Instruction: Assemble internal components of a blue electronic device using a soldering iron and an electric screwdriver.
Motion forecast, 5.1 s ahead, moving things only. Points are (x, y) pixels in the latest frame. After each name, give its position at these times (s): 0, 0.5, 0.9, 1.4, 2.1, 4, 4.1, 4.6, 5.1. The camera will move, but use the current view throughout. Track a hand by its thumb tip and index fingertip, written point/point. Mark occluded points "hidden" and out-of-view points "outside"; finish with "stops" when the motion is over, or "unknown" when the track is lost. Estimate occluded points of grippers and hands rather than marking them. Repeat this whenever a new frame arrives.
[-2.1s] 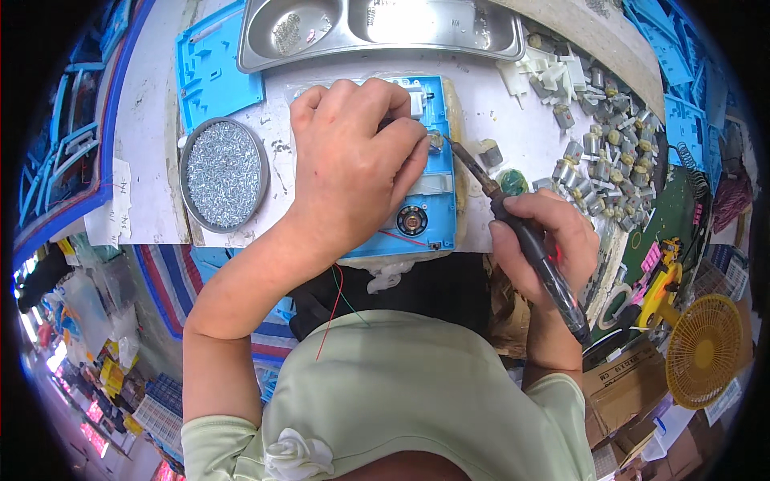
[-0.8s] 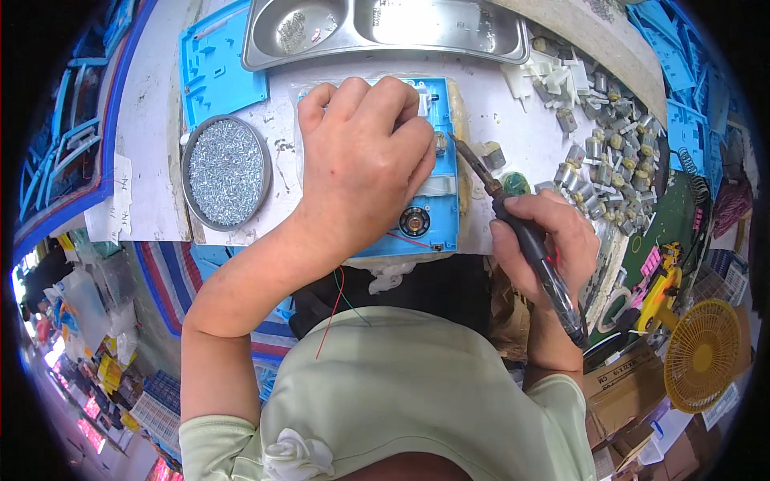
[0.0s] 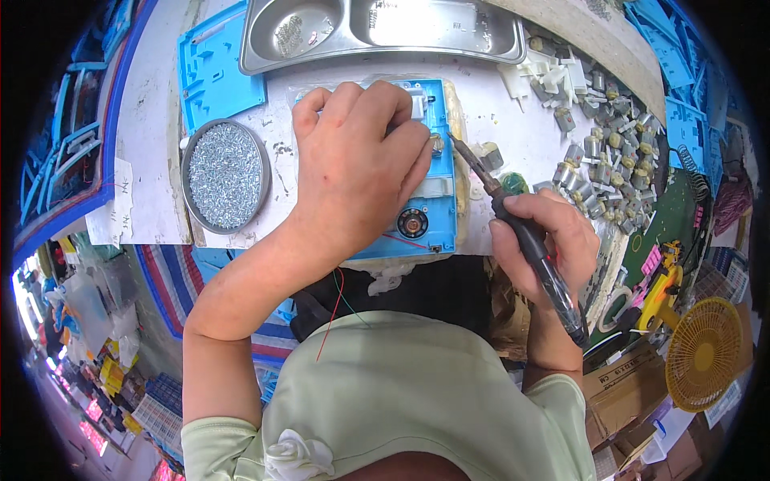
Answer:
black soldering iron: (521, 228) (526, 228) (526, 229) (528, 238) (512, 241) (544, 234) (547, 236) (542, 232) (548, 233)
left hand: (412, 149)/(420, 135) (416, 158)/(430, 147) (414, 160)/(421, 150) (410, 161)/(417, 149) (411, 160)/(418, 150) (326, 178)/(358, 154) (317, 175)/(347, 152) (369, 192)/(395, 173) (385, 177)/(390, 161)
right hand: (490, 221)/(513, 198) (495, 219)/(519, 201) (495, 220)/(519, 201) (497, 230)/(522, 210) (484, 235)/(505, 213) (517, 228)/(546, 208) stops

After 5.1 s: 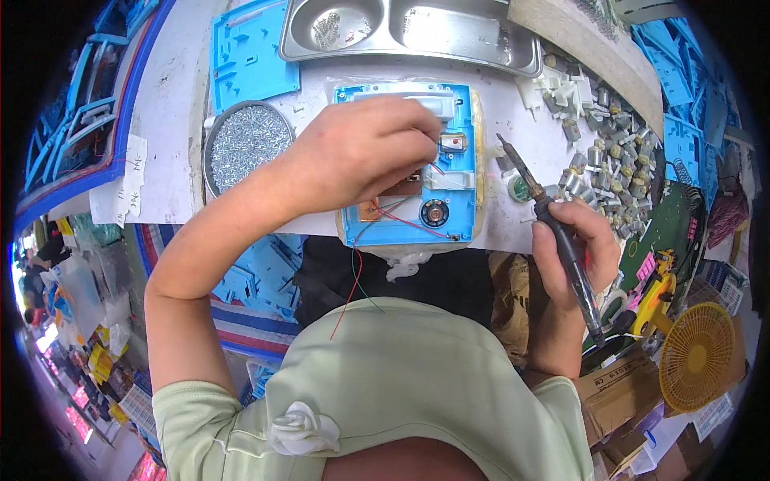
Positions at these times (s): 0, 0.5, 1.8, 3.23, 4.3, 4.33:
black soldering iron: (558, 226) (525, 204) (494, 200) (501, 199) (550, 214) (552, 213)
left hand: (413, 168)/(421, 153) (403, 135)/(396, 129) (399, 130)/(390, 125) (401, 130)/(391, 118) (429, 180)/(432, 159) (439, 198)/(451, 174)
right hand: (529, 220)/(556, 205) (492, 197)/(518, 173) (468, 198)/(477, 175) (471, 197)/(484, 172) (517, 211)/(544, 191) (522, 212)/(550, 192)

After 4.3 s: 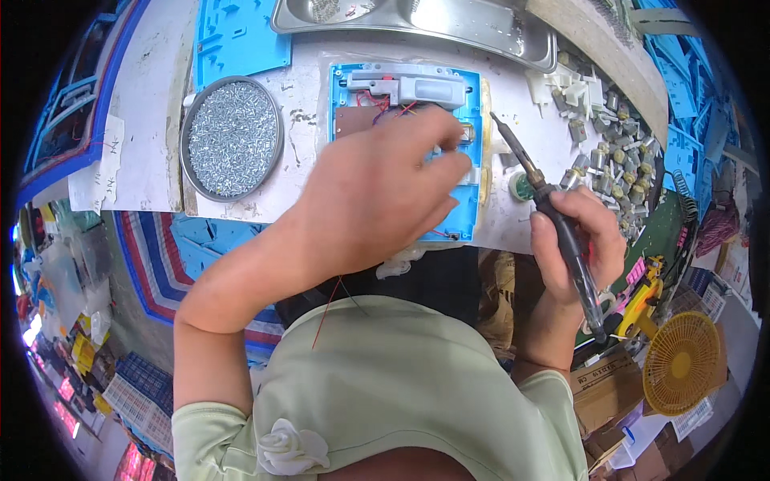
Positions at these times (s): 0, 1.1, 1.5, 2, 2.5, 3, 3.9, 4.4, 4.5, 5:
black soldering iron: (559, 219) (553, 246) (544, 239) (539, 235) (549, 240) (542, 236) (676, 316) hidden hidden hidden
left hand: (438, 193)/(454, 169) (417, 191)/(421, 184) (417, 191)/(421, 182) (414, 191)/(420, 180) (413, 195)/(415, 185) (416, 193)/(422, 183) (400, 192)/(417, 181) (392, 194)/(415, 178) (397, 191)/(412, 179) (427, 158)/(450, 135)
right hand: (527, 215)/(561, 198) (542, 262)/(542, 232) (526, 248)/(520, 222) (520, 244)/(517, 216) (532, 253)/(533, 221) (522, 240)/(520, 214) (694, 314)/(693, 317) (658, 229)/(658, 202) (558, 177)/(566, 165) (466, 136)/(491, 138)

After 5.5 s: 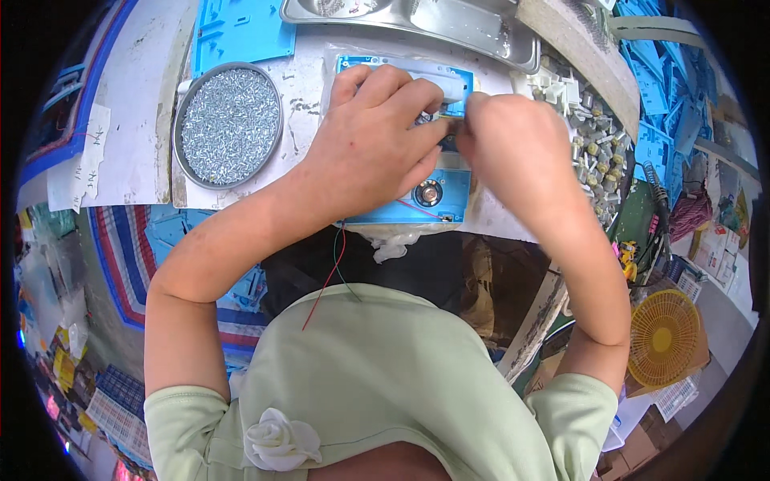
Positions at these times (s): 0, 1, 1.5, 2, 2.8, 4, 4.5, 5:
blue plastic cover panel: hidden hidden hidden (602, 150) (411, 136) (412, 131) (413, 155) (413, 155)
left hand: (422, 149)/(442, 128) (416, 104)/(415, 74) (413, 113)/(429, 76) (439, 53)/(488, 178) (381, 173)/(356, 86) (251, 139)/(239, 110) (228, 134)/(219, 130) (210, 106)/(204, 105)
right hand: (468, 130)/(480, 128) (667, 106)/(667, 97) (668, 155)/(668, 132) (664, 146)/(696, 114) (462, 196)/(479, 142) (477, 193)/(477, 151) (271, 98)/(274, 95) (309, 82)/(316, 69)

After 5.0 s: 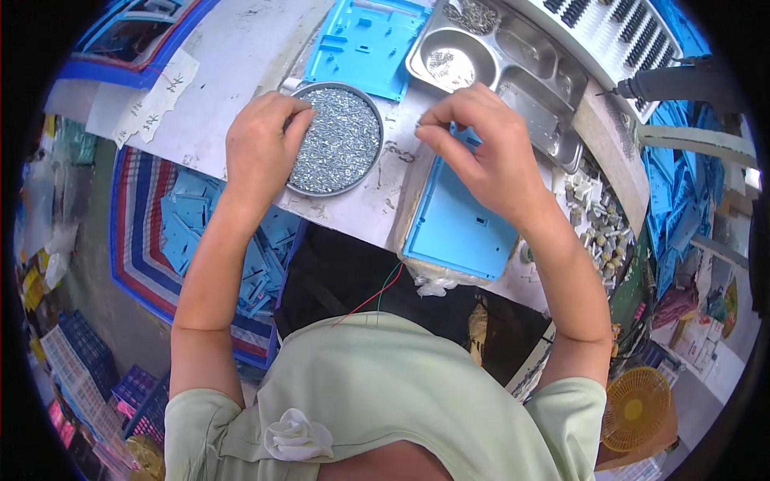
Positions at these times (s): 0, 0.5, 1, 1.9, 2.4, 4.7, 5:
gray electric screwdriver: (683, 84) (683, 84) (683, 84) hidden hidden (622, 275) (608, 268)
left hand: (309, 114)/(304, 110) (387, 156)/(384, 151) (439, 143)/(433, 137) (478, 198)/(478, 193) (497, 217)/(504, 213) (440, 230)/(445, 223) (439, 233)/(433, 221)
right hand: (423, 137)/(433, 129) (406, 160)/(416, 151) (554, 175)/(552, 186) (535, 162)/(542, 159) (541, 231)/(543, 224) (611, 305)/(602, 238) (582, 288)/(572, 225)

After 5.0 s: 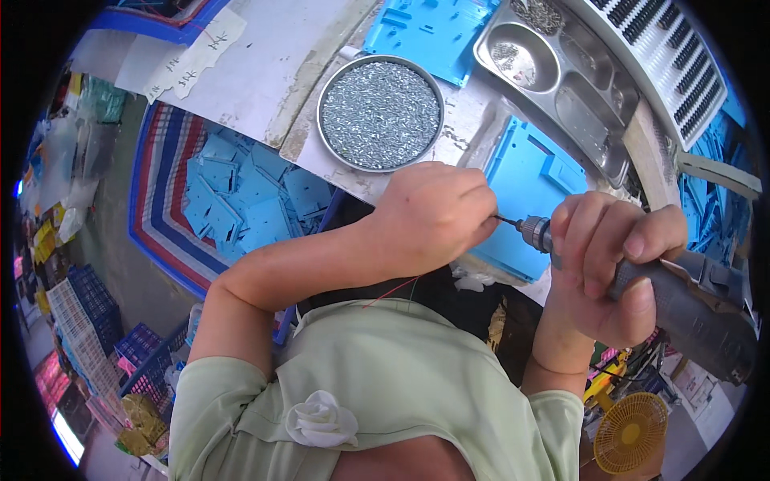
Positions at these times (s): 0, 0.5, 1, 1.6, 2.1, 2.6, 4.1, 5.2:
gray electric screwdriver: (650, 289) (654, 265) (635, 363) (623, 365) (621, 363) (634, 338) (673, 268) (657, 132)
left hand: (487, 227)/(484, 213) (382, 124)/(379, 115) (379, 76)/(374, 70) (441, 151)/(447, 142) (494, 204)/(503, 200) (502, 225)/(508, 218) (500, 209)/(508, 204) (447, 149)/(452, 148)
right hand: (642, 304)/(640, 242) (660, 289)/(659, 230) (617, 371)/(630, 329) (589, 358)/(607, 328) (578, 351)/(599, 327) (600, 325)/(608, 313) (680, 325)/(676, 258) (615, 100)/(611, 111)

